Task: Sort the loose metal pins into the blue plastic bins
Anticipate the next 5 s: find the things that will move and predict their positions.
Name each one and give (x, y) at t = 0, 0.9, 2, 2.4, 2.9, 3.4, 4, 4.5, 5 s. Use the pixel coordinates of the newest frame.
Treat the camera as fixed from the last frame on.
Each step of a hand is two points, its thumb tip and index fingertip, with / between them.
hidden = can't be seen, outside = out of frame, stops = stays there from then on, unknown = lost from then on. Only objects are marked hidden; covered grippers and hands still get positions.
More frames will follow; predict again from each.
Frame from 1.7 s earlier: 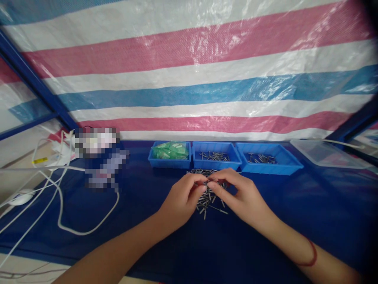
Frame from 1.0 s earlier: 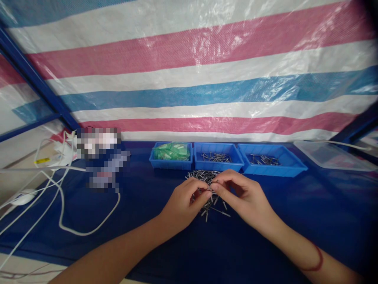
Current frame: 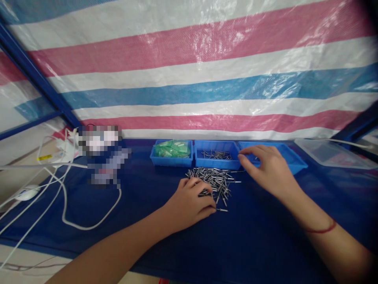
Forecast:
thin metal pin: hidden (209, 183) (207, 181) (217, 170) hidden hidden hidden hidden hidden
thin metal pin: hidden hidden hidden hidden hidden hidden (207, 175) (207, 181) (226, 156)
left hand: (215, 211)/(213, 207) (206, 187)/(208, 189) (204, 182)/(206, 182) (207, 187)/(208, 182) (212, 206)/(212, 200) (203, 188)/(205, 188) (200, 180)/(206, 177) (205, 184)/(205, 184) (208, 188)/(206, 178)
right hand: (240, 157)/(239, 155) (214, 187)/(212, 188) (211, 185)/(207, 188) (223, 169)/(222, 170) (256, 149)/(256, 149) (217, 180)/(212, 178) (213, 179)/(209, 179) (213, 181)/(211, 179) (234, 161)/(231, 161)

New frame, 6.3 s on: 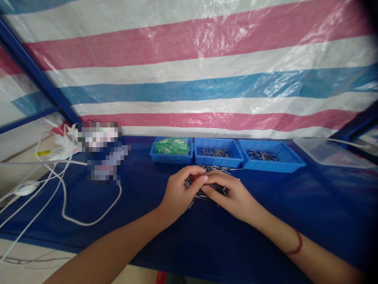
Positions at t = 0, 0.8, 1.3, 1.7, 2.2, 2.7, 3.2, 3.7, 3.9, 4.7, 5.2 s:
thin metal pin: (206, 178) (206, 180) (233, 152) hidden hidden hidden hidden hidden hidden hidden hidden
left hand: (204, 179)/(205, 174) (202, 178)/(204, 179) (205, 183)/(207, 180) (209, 197)/(207, 191) (205, 187)/(206, 186) (202, 179)/(208, 177) (206, 183)/(208, 181) (202, 179)/(204, 179) (201, 177)/(203, 175) (205, 188)/(207, 188) (206, 190)/(205, 192)
right hand: (205, 189)/(199, 189) (209, 185)/(207, 185) (242, 152)/(240, 154) (262, 145)/(261, 147) (216, 179)/(213, 177) (210, 186)/(207, 190) (212, 180)/(211, 181) (215, 179)/(211, 180) (217, 176)/(214, 179) (246, 154)/(244, 152) (219, 174)/(218, 178)

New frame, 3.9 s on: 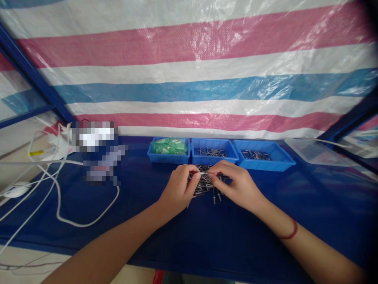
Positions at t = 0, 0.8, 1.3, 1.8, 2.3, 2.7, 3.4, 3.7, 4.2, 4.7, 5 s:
thin metal pin: hidden hidden hidden hidden (207, 182) (206, 182) (206, 176) (245, 150) hidden hidden hidden
left hand: (198, 176)/(200, 174) (202, 187)/(204, 187) (203, 189)/(202, 191) (201, 177)/(205, 178) (207, 183)/(206, 184) (204, 180)/(205, 180) (202, 179)/(202, 178) (205, 184)/(206, 179) (205, 195)/(210, 184) (201, 188)/(205, 187) (200, 185)/(203, 185)
right hand: (214, 175)/(211, 178) (242, 153)/(240, 151) (216, 173)/(215, 177) (200, 195)/(197, 190) (201, 190)/(199, 195) (203, 187)/(201, 193) (211, 176)/(210, 180) (249, 146)/(247, 150) (236, 156)/(234, 159) (213, 185)/(210, 182) (212, 183)/(208, 184)

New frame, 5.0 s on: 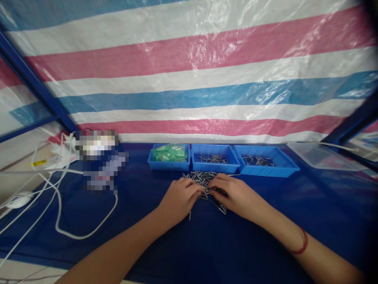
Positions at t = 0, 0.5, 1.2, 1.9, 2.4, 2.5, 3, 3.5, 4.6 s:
left hand: (200, 193)/(204, 193) (199, 190)/(205, 191) (203, 193)/(203, 188) (199, 185)/(200, 183) (198, 183)/(200, 183) (198, 184)/(200, 185) (202, 192)/(205, 188) (206, 204)/(206, 202) (201, 191)/(206, 189)
right hand: (213, 191)/(209, 192) (212, 189)/(207, 190) (211, 187)/(209, 187) (205, 188)/(205, 187) (207, 186)/(209, 187) (208, 185)/(210, 186) (251, 156)/(253, 155) (222, 178)/(221, 177) (208, 191)/(205, 190)

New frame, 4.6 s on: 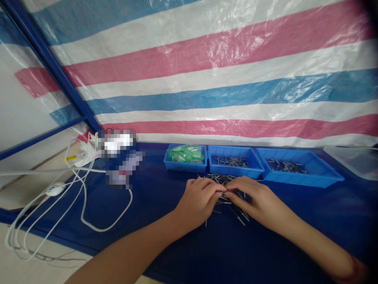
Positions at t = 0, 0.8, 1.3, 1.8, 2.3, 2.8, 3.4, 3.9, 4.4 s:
thin metal pin: (225, 192) (224, 194) (230, 183) hidden hidden hidden hidden hidden hidden
left hand: (220, 193)/(225, 192) (226, 201)/(223, 199) (223, 193)/(221, 187) (223, 207)/(224, 204) (223, 208)/(221, 204) (221, 201)/(218, 201) (222, 191)/(223, 189) (220, 187)/(223, 186) (224, 210)/(223, 199)
right hand: (228, 194)/(225, 194) (229, 194)/(225, 194) (242, 184)/(238, 185) (279, 159)/(276, 154) (233, 194)/(230, 194) (226, 203)/(224, 203) (226, 194)/(221, 195) (230, 192)/(226, 192) (301, 153)/(307, 151)

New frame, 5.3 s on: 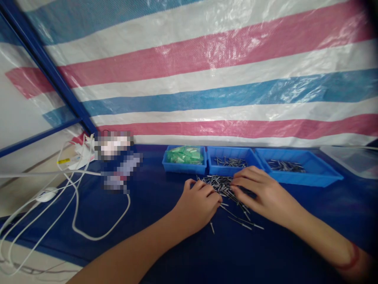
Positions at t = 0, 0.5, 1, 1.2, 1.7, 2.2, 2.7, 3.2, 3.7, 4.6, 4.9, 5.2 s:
left hand: (220, 203)/(219, 204) (234, 226)/(235, 217) (229, 216)/(225, 213) (229, 219)/(226, 211) (229, 217)/(226, 216) (229, 223)/(223, 213) (227, 216)/(222, 212) (228, 221)/(219, 211) (215, 203)/(210, 202) (220, 195)/(226, 196) (225, 201)/(224, 201) (226, 198)/(224, 197)
right hand: (235, 190)/(231, 189) (236, 185)/(234, 190) (234, 189)/(233, 195) (232, 191)/(232, 198) (234, 191)/(232, 198) (229, 201)/(229, 209) (229, 200)/(228, 207) (228, 202)/(227, 209) (226, 210)/(224, 211) (233, 194)/(232, 198) (232, 196)/(231, 200) (234, 195)/(230, 197)

